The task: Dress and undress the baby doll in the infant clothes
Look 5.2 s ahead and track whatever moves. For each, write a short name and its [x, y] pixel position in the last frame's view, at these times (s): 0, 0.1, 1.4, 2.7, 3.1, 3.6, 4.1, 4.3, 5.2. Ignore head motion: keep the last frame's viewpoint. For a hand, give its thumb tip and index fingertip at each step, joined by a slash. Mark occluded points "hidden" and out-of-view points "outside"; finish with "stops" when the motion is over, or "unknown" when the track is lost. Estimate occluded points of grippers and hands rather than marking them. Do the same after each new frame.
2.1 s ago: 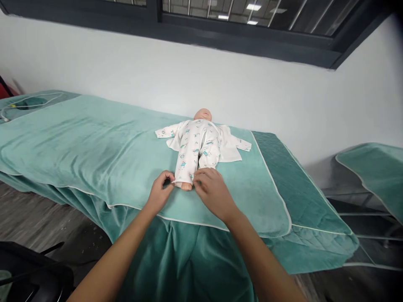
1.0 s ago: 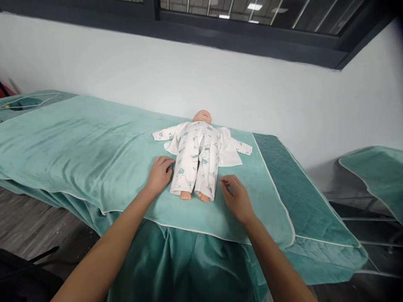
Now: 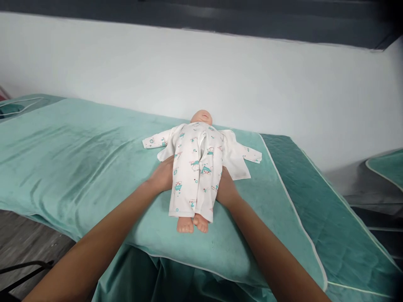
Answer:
white printed baby shirt: [201, 138] [201, 138] [200, 141] [196, 148] [198, 148] [198, 147] [200, 148] [199, 147] [199, 154]
white printed baby pants: [196, 179] [197, 175] [196, 193] stops
left hand: [186, 173]/[186, 170] [188, 172]/[190, 166] [162, 163]/[167, 163] [158, 151]/[157, 157] [198, 149]/[200, 154] [195, 154]/[194, 146] [196, 161]/[201, 161] [196, 166]/[198, 169] [197, 124]/[198, 126]
right hand: [204, 175]/[200, 166] [203, 173]/[199, 166] [237, 167]/[235, 167] [206, 130]/[204, 127] [203, 137]/[202, 129] [200, 155]/[208, 152] [206, 166]/[208, 169] [205, 155]/[206, 162] [206, 125]/[210, 131]

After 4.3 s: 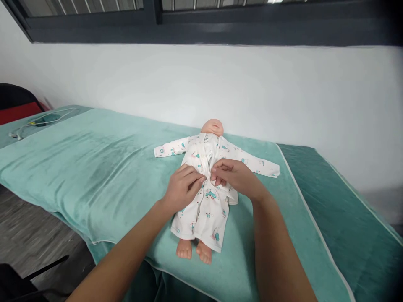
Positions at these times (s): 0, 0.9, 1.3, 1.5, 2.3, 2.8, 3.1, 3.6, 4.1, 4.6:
left hand: [203, 179]/[205, 183] [207, 135]/[208, 137] [212, 128]/[212, 129] [215, 132]/[215, 132] [214, 133]/[215, 134] [214, 133]/[212, 134] [214, 134]/[212, 134] [213, 136]/[212, 131] [207, 138]/[207, 142] [208, 145]/[208, 146]
right hand: [212, 169]/[214, 176] [216, 136]/[220, 142] [219, 135]/[221, 142] [221, 132]/[223, 139] [219, 133]/[217, 136] [215, 135]/[213, 138] [213, 137]/[211, 139] [213, 139]/[211, 140] [213, 146]/[218, 145] [216, 148]/[221, 155]

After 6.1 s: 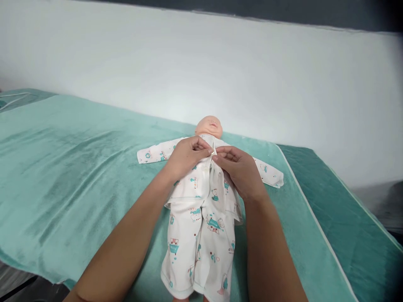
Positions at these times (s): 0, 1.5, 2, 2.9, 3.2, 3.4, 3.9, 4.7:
left hand: [214, 149]/[211, 152] [209, 153]/[209, 152] [209, 172]/[205, 169] [211, 167]/[203, 167] [211, 170]/[206, 167] [210, 170]/[205, 167] [212, 172]/[207, 169] [201, 175]/[205, 167]
right hand: [214, 154]/[215, 152] [207, 161]/[213, 152] [212, 172]/[227, 184] [210, 158]/[213, 180] [213, 153]/[214, 173] [213, 153]/[214, 170] [213, 155]/[214, 169] [211, 156]/[212, 169]

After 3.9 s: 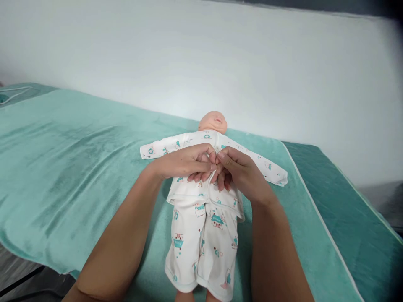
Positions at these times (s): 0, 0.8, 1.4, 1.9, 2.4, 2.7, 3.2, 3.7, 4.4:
left hand: [218, 168]/[213, 165] [206, 171]/[210, 163] [210, 170]/[209, 164] [206, 175]/[209, 167] [213, 168]/[217, 166] [217, 164]/[217, 165] [208, 145]/[205, 147] [187, 138]/[190, 138] [146, 155]/[146, 139]
right hand: [219, 150]/[220, 165] [217, 151]/[217, 165] [211, 162]/[215, 166] [213, 162]/[216, 165] [221, 158]/[221, 161] [226, 157]/[225, 160] [217, 167]/[216, 177] [188, 191]/[190, 200] [270, 174]/[278, 165]

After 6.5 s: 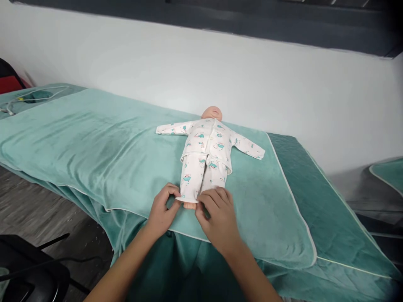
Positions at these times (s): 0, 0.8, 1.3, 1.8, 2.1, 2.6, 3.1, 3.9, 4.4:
left hand: [180, 197]/[180, 197] [174, 193]/[174, 193] [176, 194]/[177, 195] [175, 194]/[177, 196] [175, 194]/[177, 196] [180, 171]/[180, 162] [185, 160]/[190, 154] [180, 161]/[185, 159] [181, 147]/[181, 145]
right hand: [200, 201]/[197, 203] [221, 203]/[221, 205] [212, 200]/[206, 193] [209, 208]/[206, 201] [214, 210]/[209, 202] [225, 182]/[226, 175] [210, 153]/[204, 153] [213, 158]/[209, 155] [229, 155]/[228, 156]

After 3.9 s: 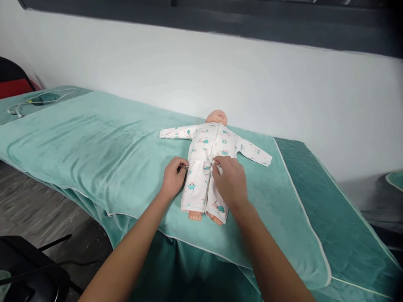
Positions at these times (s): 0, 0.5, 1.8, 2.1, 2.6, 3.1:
white printed baby pants: [207, 190] [207, 190] [211, 180] [211, 182] stops
left hand: [184, 167]/[189, 166] [185, 153]/[185, 150] [206, 139]/[204, 136] [205, 140]/[202, 137] [199, 136]/[195, 135] [182, 133]/[178, 129]
right hand: [218, 165]/[214, 162] [235, 163]/[233, 163] unknown

